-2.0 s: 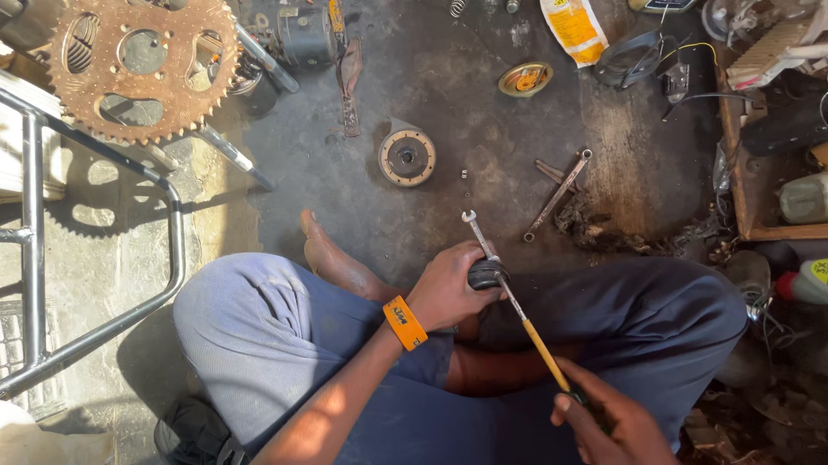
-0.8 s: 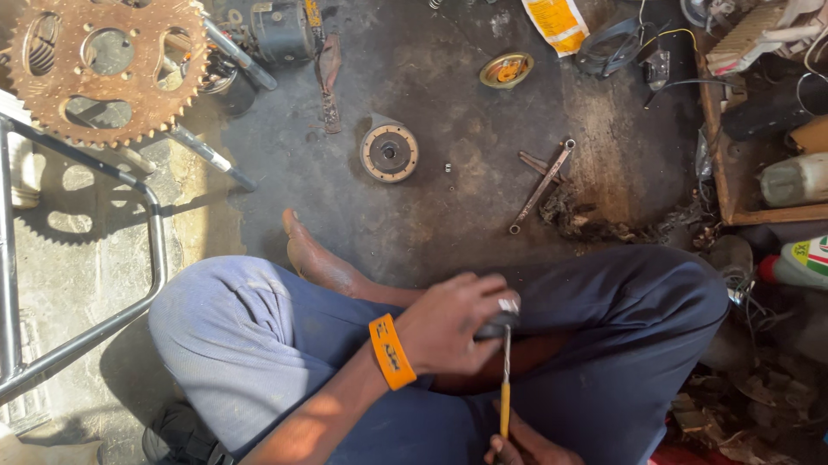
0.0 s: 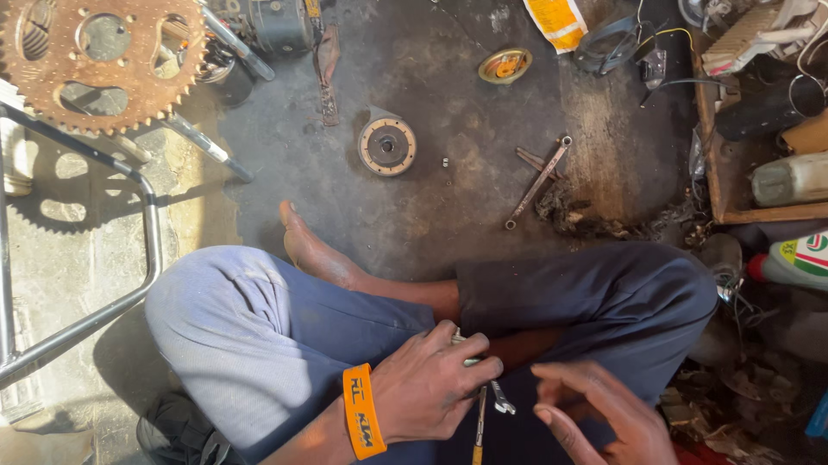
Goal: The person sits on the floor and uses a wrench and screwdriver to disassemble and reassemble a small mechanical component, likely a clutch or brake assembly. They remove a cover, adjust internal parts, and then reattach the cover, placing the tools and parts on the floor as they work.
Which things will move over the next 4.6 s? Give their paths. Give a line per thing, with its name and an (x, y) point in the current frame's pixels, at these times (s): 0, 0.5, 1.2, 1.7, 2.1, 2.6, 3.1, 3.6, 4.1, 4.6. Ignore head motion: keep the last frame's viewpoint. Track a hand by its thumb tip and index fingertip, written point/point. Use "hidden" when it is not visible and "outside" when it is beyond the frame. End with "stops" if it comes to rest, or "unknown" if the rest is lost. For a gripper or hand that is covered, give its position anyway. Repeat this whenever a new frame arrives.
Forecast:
black snail horn: (474, 372) (474, 379) (474, 396) (474, 398) (479, 397) (481, 392) (515, 415) outside (559, 443) (529, 452)
screwdriver with green handle and yellow shaft: (477, 450) (481, 450) (476, 458) (478, 460) (480, 461) (482, 461) hidden hidden hidden (491, 373)
small silver open-end wrench: (495, 390) (516, 388) (512, 391) (527, 383) (532, 375) (531, 371) (557, 405) outside (593, 424) (544, 406)
left hand: (465, 403)/(493, 369) (473, 409)/(488, 365) (494, 405)/(474, 369) (484, 404)/(476, 374) (485, 406)/(479, 372) (491, 409)/(481, 378) (527, 432)/(529, 393) outside/(585, 452) (526, 459)/(541, 410) (478, 397)/(486, 346)
right hand: (537, 409)/(535, 374) (513, 396)/(506, 373) (503, 378)/(500, 375) (544, 366)/(530, 388) (552, 356)/(536, 364) (546, 353)/(529, 360) (598, 420)/(573, 401) (606, 464)/(605, 464) (585, 427)/(573, 414) (564, 413)/(545, 407)

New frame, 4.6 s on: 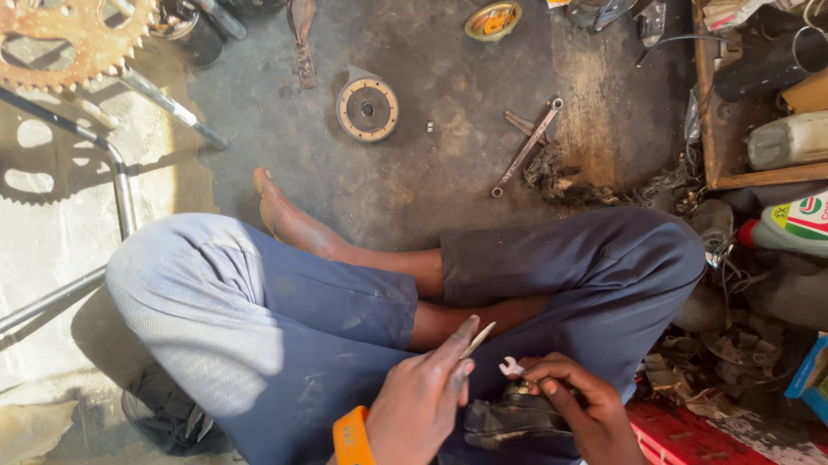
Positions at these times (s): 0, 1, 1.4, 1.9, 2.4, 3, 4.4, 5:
black snail horn: (515, 418) (461, 375) (455, 373) (440, 376) (435, 363) (467, 296) (461, 290) (462, 285)
screwdriver with green handle and yellow shaft: (476, 342) (486, 405) (484, 402) outside (434, 380) (398, 362) (454, 255) (459, 250)
small silver open-end wrench: (530, 375) (488, 326) (481, 332) (477, 330) (462, 304) (525, 234) (482, 247) (495, 242)
left hand: (463, 366)/(472, 317) (474, 424)/(471, 398) (466, 427)/(465, 397) (458, 422)/(453, 385) (434, 405)/(452, 391) (397, 378)/(402, 346) (450, 270)/(436, 258) (447, 281)/(444, 258)
right hand: (550, 381)/(532, 376) (503, 337)/(479, 326) (493, 346)/(472, 328) (486, 352)/(463, 320) (483, 318)/(460, 318) (530, 247)/(509, 237) (484, 259)/(476, 261) (497, 253)/(487, 258)

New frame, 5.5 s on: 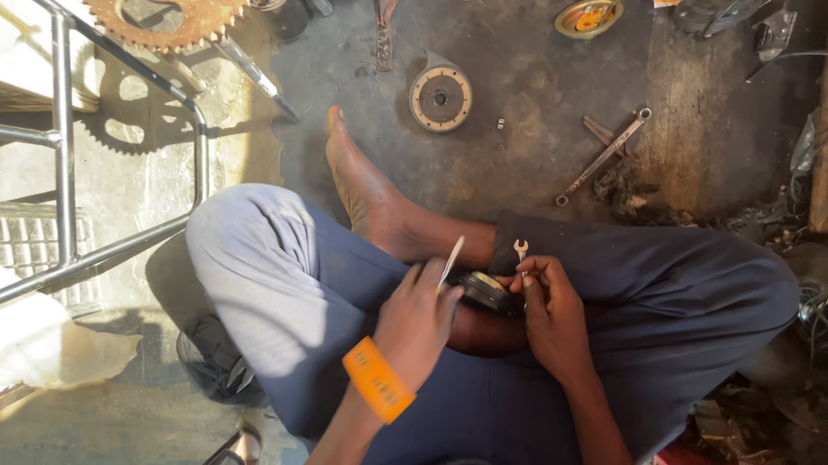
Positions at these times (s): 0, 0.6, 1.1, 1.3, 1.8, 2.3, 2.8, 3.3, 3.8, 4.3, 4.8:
screwdriver with green handle and yellow shaft: (446, 269) (482, 328) (474, 390) (470, 395) (465, 391) (458, 369) (458, 369) (460, 374) (460, 376) (479, 324) (479, 320)
small silver open-end wrench: (524, 267) (540, 286) (502, 424) (485, 435) (481, 438) (474, 399) (476, 403) (478, 411) (479, 413) (524, 372) (577, 325)
left hand: (451, 299)/(446, 283) (492, 335)/(480, 330) (487, 326)/(501, 334) (490, 330)/(488, 329) (497, 327)/(489, 331) (493, 302)/(483, 310) (492, 304)/(483, 313) (495, 306)/(484, 314) (492, 307)/(481, 312) (488, 318)/(478, 316) (486, 315)/(484, 333)
right hand: (528, 277)/(519, 270) (544, 294)/(533, 286) (478, 427)/(471, 416) (462, 433)/(459, 425) (457, 428)/(452, 420) (455, 397)/(448, 394) (454, 396)/(453, 392) (456, 404)/(454, 391) (459, 405)/(459, 384) (452, 394)/(454, 373) (586, 344)/(577, 333)

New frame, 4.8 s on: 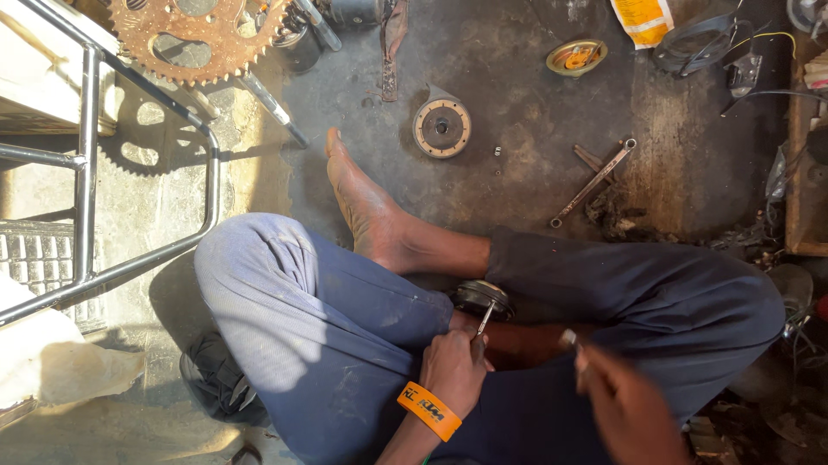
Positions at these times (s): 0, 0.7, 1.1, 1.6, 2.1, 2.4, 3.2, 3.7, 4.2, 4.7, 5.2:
screwdriver with green handle and yellow shaft: (477, 338) (483, 330) (489, 324) (491, 313) (460, 380) (454, 381) (488, 313) (486, 310) (455, 369) (460, 371) (470, 362)
small silver open-end wrench: (573, 344) (510, 280) (504, 277) (498, 273) (511, 290) (512, 287) (492, 410) (448, 416) (442, 410) (527, 362) (508, 278)
left hand: (485, 334)/(482, 352) (489, 325)/(488, 345) (490, 323)/(493, 335) (496, 311)/(494, 334) (494, 307)/(491, 333) (495, 312)/(493, 334) (491, 313)/(483, 325) (496, 310)/(490, 324) (430, 448)/(418, 391) (439, 431)/(433, 384) (452, 416)/(455, 381)
right hand: (582, 363)/(573, 352) (518, 282)/(509, 275) (513, 272)/(519, 276) (505, 283)/(515, 278) (513, 298)/(519, 291) (524, 296)/(521, 291) (471, 417)/(472, 413) (431, 411)/(420, 398) (427, 413)/(411, 411) (524, 371)/(516, 371) (519, 276)/(510, 268)

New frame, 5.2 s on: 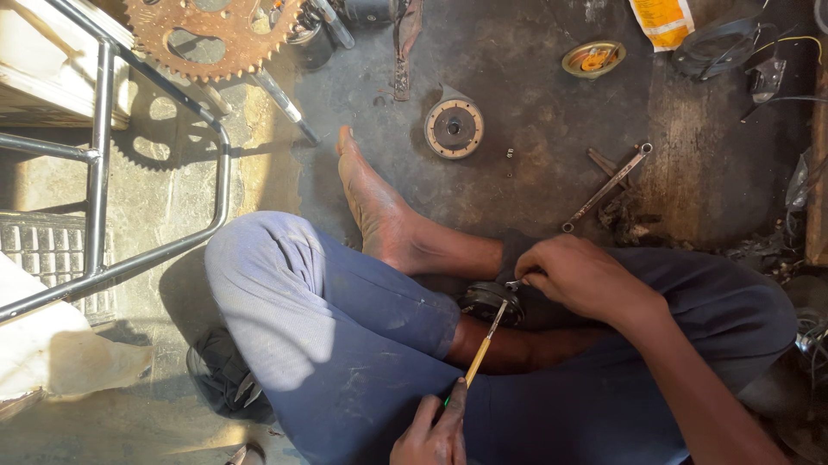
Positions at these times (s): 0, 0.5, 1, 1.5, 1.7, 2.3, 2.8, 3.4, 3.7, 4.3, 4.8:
screwdriver with green handle and yellow shaft: (475, 366) (479, 363) (481, 362) (477, 365) (479, 362) (473, 362) (472, 362) (471, 363) (472, 365) (439, 356) (434, 294)
small silver open-end wrench: (516, 282) (508, 276) (514, 283) (511, 276) hidden hidden hidden (541, 296) (522, 294) (513, 289) (541, 289)
left hand: (456, 419)/(460, 384) (458, 422)/(467, 377) (455, 413)/(466, 379) (469, 410)/(455, 376) (454, 414)/(454, 368) (468, 398)/(451, 374) (471, 393)/(454, 370) (470, 396)/(455, 367) (468, 401)/(452, 359) (432, 395)/(420, 345) (431, 330)/(409, 296)
right hand: (528, 280)/(519, 271) (511, 270)/(513, 272) (520, 278)/(523, 286) (510, 287)/(519, 275) (513, 289)/(528, 277) (520, 283)/(526, 281) (517, 289)/(525, 283) (542, 300)/(545, 296) (526, 299)/(530, 294) (509, 300)/(515, 287) (495, 302)/(505, 273)

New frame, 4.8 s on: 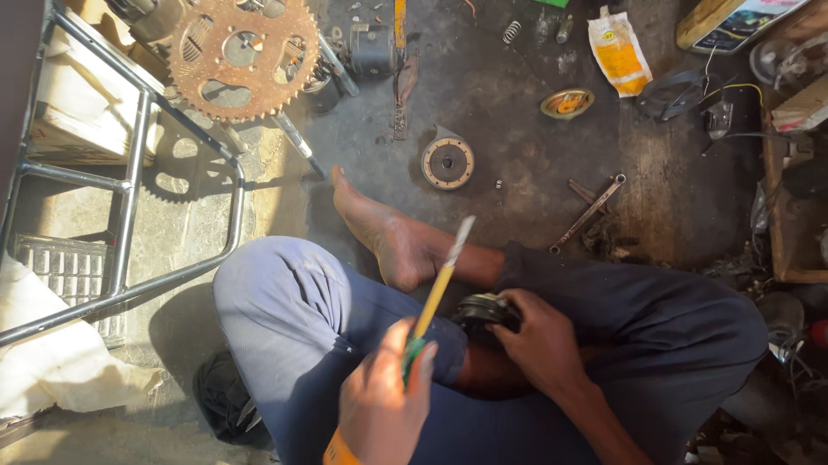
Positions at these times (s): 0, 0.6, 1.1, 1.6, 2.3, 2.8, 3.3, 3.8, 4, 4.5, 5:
black snail horn: (488, 316) (521, 322) (518, 261) (500, 240) stops
screwdriver with green handle and yellow shaft: (432, 302) (487, 221) stops
small silver open-end wrench: (533, 308) (568, 306) (569, 250) (581, 182) (581, 182) (581, 182) (581, 182) (581, 182) (581, 182) (581, 182) (553, 195)
gray snail horn with rusty rim: (673, 96) (673, 96) (673, 96) (673, 96) (673, 96) (673, 96) (665, 128) (467, 210) (446, 204) (438, 196) (453, 203)
left hand: (430, 347)/(408, 315) (478, 245)/(464, 238) (458, 239)/(454, 211) (311, 297)/(227, 256) (240, 280)/(210, 268) (476, 265)/(450, 192) (423, 173)/(486, 190) (450, 204)/(462, 199) (431, 183)/(437, 200) (416, 180)/(434, 179) (437, 188)/(452, 187)
right hand: (491, 326)/(500, 297) (532, 317)/(547, 295) (538, 259)/(550, 251) (667, 297)/(719, 274) (697, 382)/(747, 391) (600, 138)/(635, 76) (612, 126)/(655, 104) (503, 239)/(492, 221) (521, 235)/(509, 224) (493, 234)/(497, 214) (553, 217)/(572, 203)

